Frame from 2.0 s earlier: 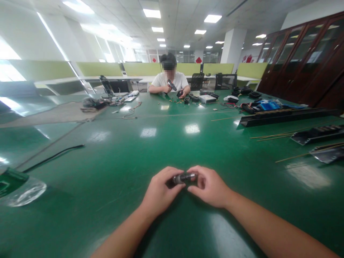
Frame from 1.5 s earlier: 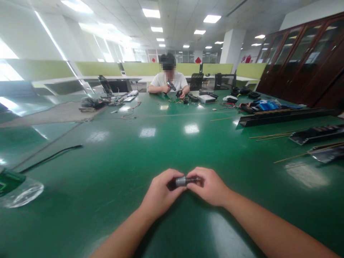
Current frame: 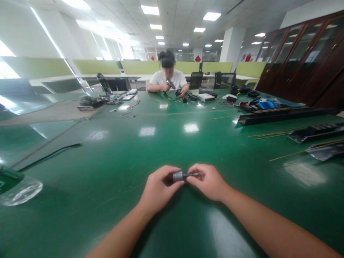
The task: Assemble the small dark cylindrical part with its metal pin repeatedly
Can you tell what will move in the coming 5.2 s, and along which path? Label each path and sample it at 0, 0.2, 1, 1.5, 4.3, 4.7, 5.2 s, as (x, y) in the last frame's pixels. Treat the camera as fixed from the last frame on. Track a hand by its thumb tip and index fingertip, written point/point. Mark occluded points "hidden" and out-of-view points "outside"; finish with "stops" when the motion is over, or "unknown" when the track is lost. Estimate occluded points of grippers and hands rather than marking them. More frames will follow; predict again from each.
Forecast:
right hand: (188, 179)/(188, 177) (189, 177)/(188, 176) (190, 176)/(190, 174) (190, 174)/(191, 173) (185, 186)/(185, 182) stops

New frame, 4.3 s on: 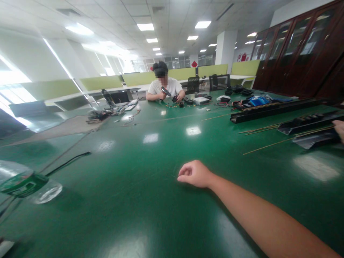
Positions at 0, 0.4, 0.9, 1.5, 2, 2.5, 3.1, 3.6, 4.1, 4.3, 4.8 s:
small dark cylindrical part with metal pin: hidden hidden hidden (144, 170) (170, 173) (171, 175) (171, 175) (170, 175) (170, 174) (169, 173) (165, 171)
right hand: (178, 180)/(179, 177) (178, 180)/(180, 178) (178, 181)/(179, 178) (180, 171)/(180, 169) (183, 176)/(179, 166) (180, 179)/(176, 172) (178, 176)/(176, 175) (179, 176)/(177, 175) (179, 175)/(178, 174) (180, 173)/(180, 172) (182, 168)/(183, 168)

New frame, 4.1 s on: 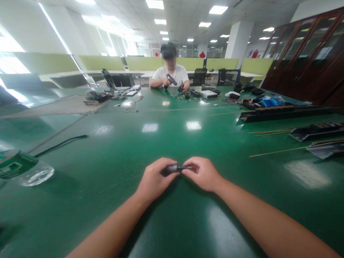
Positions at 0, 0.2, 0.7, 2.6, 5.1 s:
left hand: (177, 172)/(177, 166) (176, 171)/(176, 164) (175, 168)/(172, 161) (142, 215)/(139, 193) (114, 191)/(105, 184)
right hand: (184, 171)/(183, 170) (185, 169)/(184, 168) (187, 164)/(188, 164) (182, 177)/(181, 174) (187, 168)/(184, 164)

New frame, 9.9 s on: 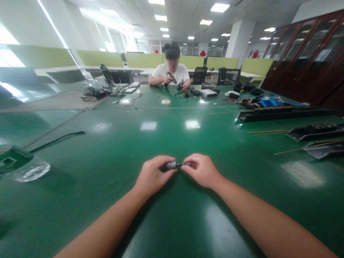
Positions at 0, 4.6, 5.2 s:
small dark cylindrical part with metal pin: hidden (98, 173) (172, 168)
left hand: (174, 169)/(175, 162) (116, 173)/(111, 159) (175, 173)/(177, 163)
right hand: (183, 167)/(183, 166) (180, 170)/(184, 176) (187, 169)/(182, 161)

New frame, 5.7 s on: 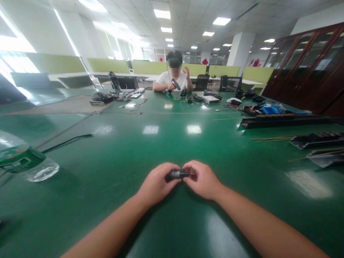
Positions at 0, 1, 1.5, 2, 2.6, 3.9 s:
small dark cylindrical part with metal pin: (176, 175) (177, 177) (177, 176) (177, 176) (175, 173) (171, 170)
left hand: (178, 178)/(179, 172) (180, 180)/(181, 173) (179, 179)/(180, 173) (178, 179)/(180, 173) (177, 177)/(178, 170) (172, 172)/(174, 166)

